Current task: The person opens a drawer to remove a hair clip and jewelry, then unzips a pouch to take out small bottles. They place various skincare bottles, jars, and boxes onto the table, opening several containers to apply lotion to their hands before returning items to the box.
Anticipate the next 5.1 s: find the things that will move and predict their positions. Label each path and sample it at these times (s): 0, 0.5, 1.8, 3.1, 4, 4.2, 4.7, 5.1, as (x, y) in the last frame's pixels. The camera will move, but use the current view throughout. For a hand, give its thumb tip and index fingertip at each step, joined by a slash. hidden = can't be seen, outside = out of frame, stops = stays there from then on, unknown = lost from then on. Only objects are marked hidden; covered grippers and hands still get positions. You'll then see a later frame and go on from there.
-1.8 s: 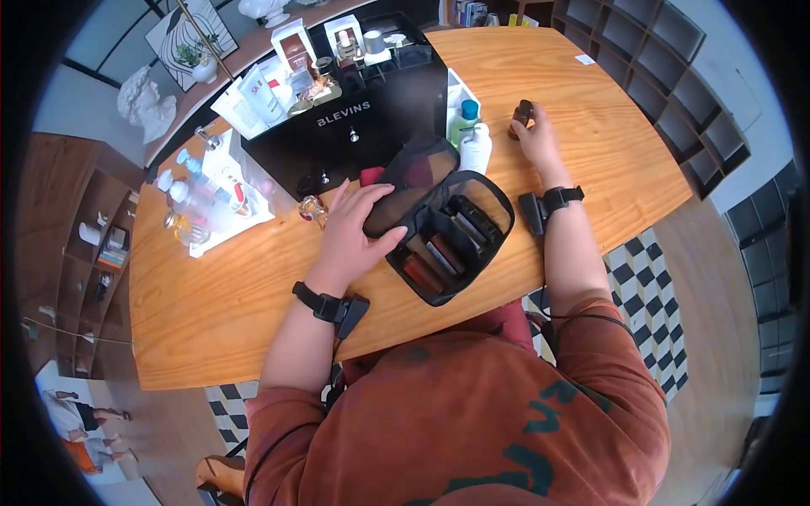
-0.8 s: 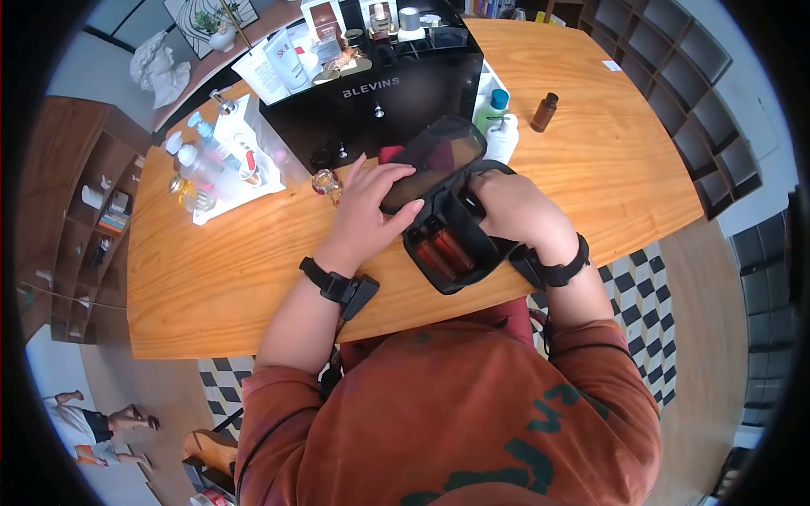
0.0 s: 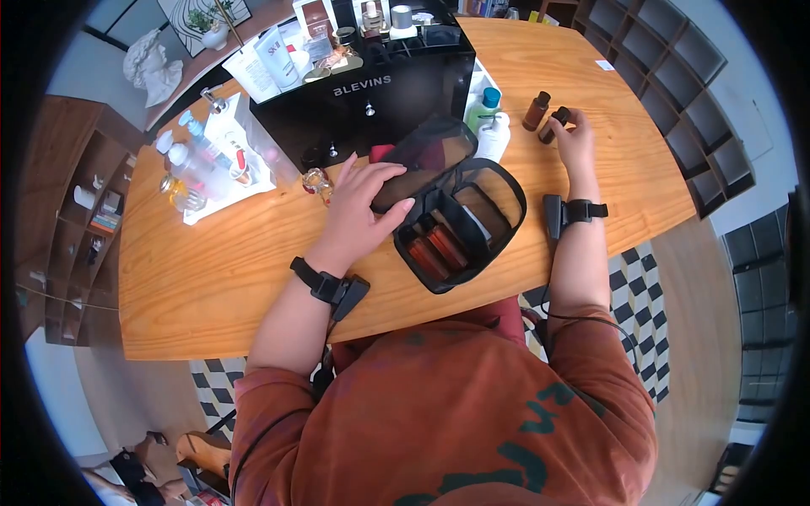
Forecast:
small brown labelled bottle with black cap: (476, 223) (476, 223) (569, 130) (553, 119) stops
small amber bottle with pale label: (445, 244) (445, 244) (445, 244) (503, 162) (565, 127) (571, 124) stops
small reddish amber bottle with black cap: (427, 257) (427, 257) (427, 257) (427, 257) (427, 257) (427, 257) (440, 234) (561, 140)
right hand: (551, 118)/(562, 112) (506, 151)/(504, 148) (564, 133)/(578, 121) (502, 174)/(510, 137) (538, 125)/(544, 114) (441, 230)/(445, 221) (440, 246)/(431, 218) (553, 144)/(566, 123)

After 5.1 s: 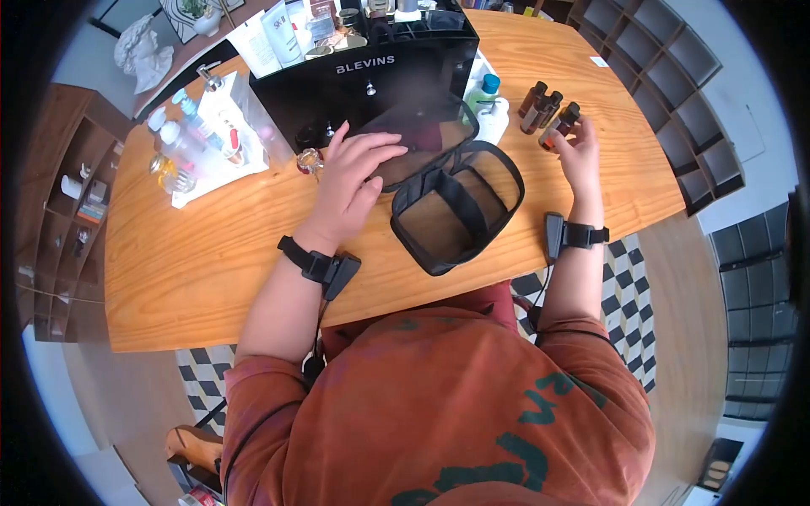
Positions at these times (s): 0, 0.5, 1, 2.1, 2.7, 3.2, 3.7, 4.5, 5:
black mesh zip pouch: (453, 197) (455, 198) (457, 198) (666, 160) (615, 105) stops
black hair tie: hidden hidden hidden hidden hidden hidden hidden (425, 128) (438, 162)
left hand: (386, 178)/(399, 150) (397, 201)/(394, 142) (382, 162)/(362, 114) (408, 67)/(402, 41) (424, 49)/(410, 28) (426, 51)/(405, 40) (405, 32)/(387, 27) (414, 86)/(411, 64) (420, 55)/(405, 28)
right hand: (550, 131)/(563, 112) (556, 133)/(570, 122) (498, 161)/(505, 165) (656, 188)/(658, 178) (652, 185)/(651, 187) (660, 65)/(661, 51) (427, 22)/(429, 18) (431, 19)/outside (451, 54)/(456, 69)

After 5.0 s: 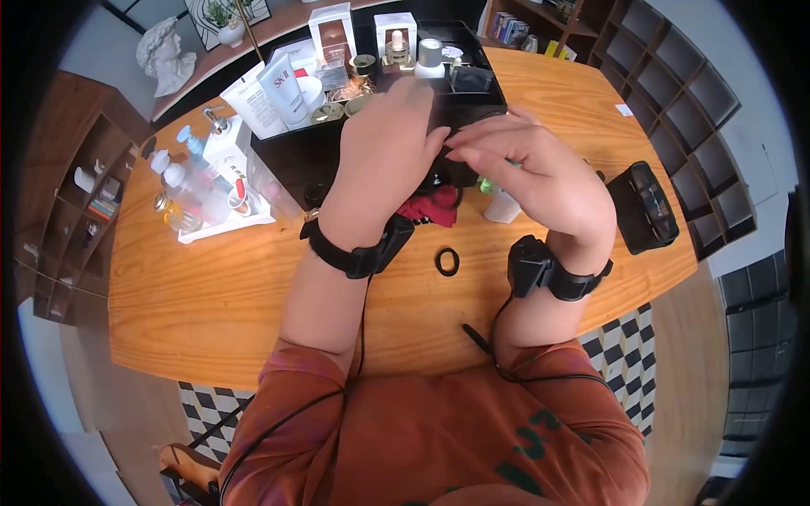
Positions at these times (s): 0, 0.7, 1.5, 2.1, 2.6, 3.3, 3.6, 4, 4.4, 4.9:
small shiny plastic packet: (471, 80) (471, 74) (480, 93) (455, 203) (437, 236) stops
dark brown rectangular lipstick: hidden hidden hidden hidden (393, 73) (448, 157) (467, 189) (485, 223) stops
pair of white skincare tubes: (270, 96) (270, 96) (270, 96) (270, 96) (270, 96) (270, 96) (270, 96) (270, 96) (269, 79) (166, 105)
left hand: (440, 130)/(425, 94) (449, 152)/(438, 100) (456, 278)/(454, 270) (392, 96)/(393, 69) (392, 80)/(393, 59) (492, 216)/(508, 201) (490, 229)/(500, 212) (327, 79)/(282, 48) (283, 86)/(264, 86) (153, 108)/(145, 98)
right hand: (476, 149)/(479, 161) (490, 80)/(491, 56) (525, 95)/(510, 85) (448, 160)/(470, 180) (485, 93)/(475, 90) (652, 89)/(641, 83) (641, 90)/(628, 72) (636, 85)/(623, 76) (613, 80)/(603, 71) (611, 79)/(600, 70)

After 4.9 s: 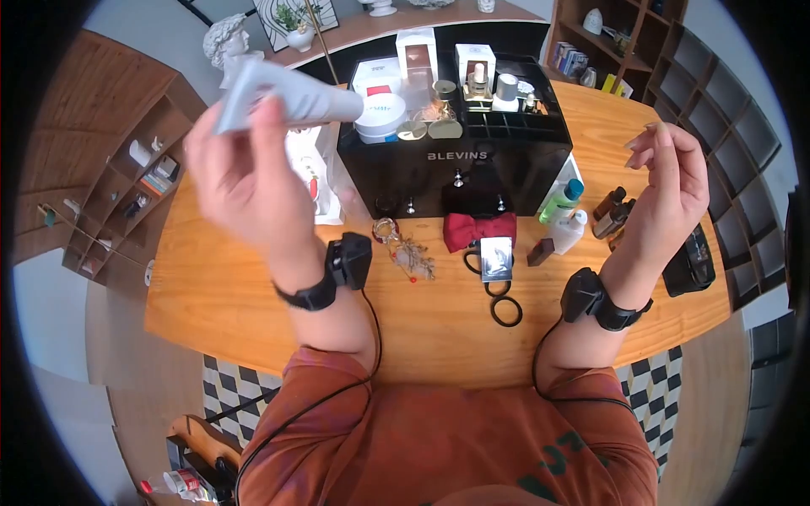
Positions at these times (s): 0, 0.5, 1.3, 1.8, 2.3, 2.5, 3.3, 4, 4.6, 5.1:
pair of white skincare tubes: (289, 99) (293, 240) (310, 271) stops
wide gold-lidded cream jar: (444, 129) (444, 129) (444, 129) (444, 129) hidden hidden hidden (472, 274) (470, 287) (468, 290)
small gold-lidded cream jar: (411, 130) (411, 130) (411, 130) hidden hidden hidden (427, 88) hidden hidden (436, 287)
left hand: (270, 99)/(260, 87) (274, 218)/(277, 210) (300, 242)/(282, 229) (445, 124)/(433, 119) (457, 132)/(448, 126) (467, 130)/(448, 126) (465, 97)/(425, 90) (492, 295)/(476, 258) (489, 308)/(487, 263) (400, 126)/(370, 96)
right hand: (660, 131)/(652, 123) (690, 150)/(679, 133) (730, 182)/(720, 163) (736, 188)/(727, 170) (732, 183)/(723, 165) (731, 181)/(721, 164) (729, 179)/(719, 165) (718, 173)/(706, 149) (710, 169)/(695, 150) (709, 172)/(696, 155)

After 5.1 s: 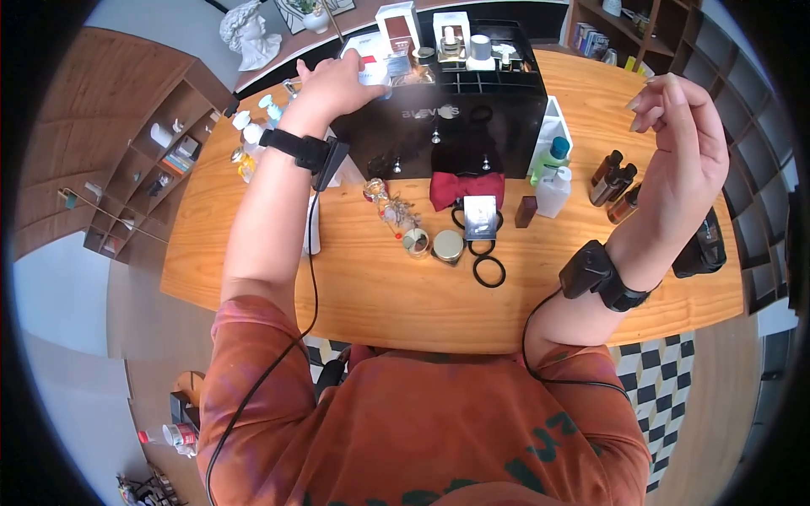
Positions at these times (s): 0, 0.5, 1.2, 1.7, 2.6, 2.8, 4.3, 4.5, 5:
round white jar with blue label: (372, 76) (355, 52) (349, 214) (344, 220) stops
small white bottle with silver cap: (480, 52) (480, 52) (480, 52) (480, 52) (470, 43) (407, 161) (415, 176) stops
small dark bottle with metallic cap: (505, 61) (505, 61) (505, 61) (505, 61) hidden hidden (493, 55) (487, 51) (408, 161)
left hand: (381, 90)/(355, 65) (373, 76)/(339, 45) (357, 231)/(340, 195) (392, 218)/(373, 179) (413, 261)/(420, 237) (414, 261)/(419, 236) (417, 265)/(411, 223) stops

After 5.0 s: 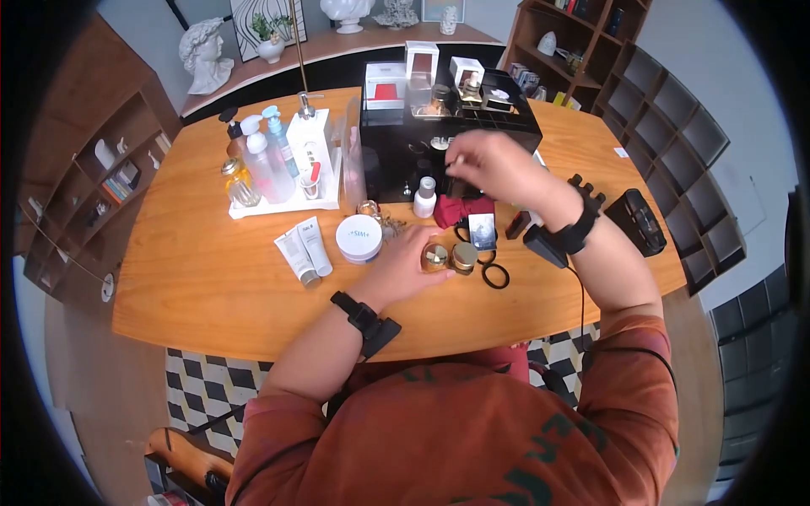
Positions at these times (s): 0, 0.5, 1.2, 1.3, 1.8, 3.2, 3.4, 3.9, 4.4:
small dark bottle with metallic cap: (456, 177) (449, 234) stops
clear glass perfume bottle: (499, 99) (499, 99) (497, 94) (493, 94) (492, 96) (567, 244) (562, 233) stops
square amber and gold serum bottle: (470, 87) (470, 87) (470, 87) (470, 87) (470, 87) (470, 87) (470, 87) (474, 87) (541, 85)
left hand: (449, 275)/(439, 233) (443, 271)/(441, 245) (444, 270)/(441, 245) (444, 271)/(440, 245) (444, 271)/(441, 245) (455, 222)/(450, 188) (479, 125)/(475, 94) (479, 93)/(465, 78) (548, 76)/(531, 60)
right hand: (456, 169)/(456, 160) (453, 234)/(448, 224) (493, 96)/(499, 80) (491, 106)/(498, 85) (490, 114)/(498, 101) (567, 257)/(575, 247) (556, 247)/(566, 235) (570, 204)/(568, 211) (586, 204)/(584, 208)

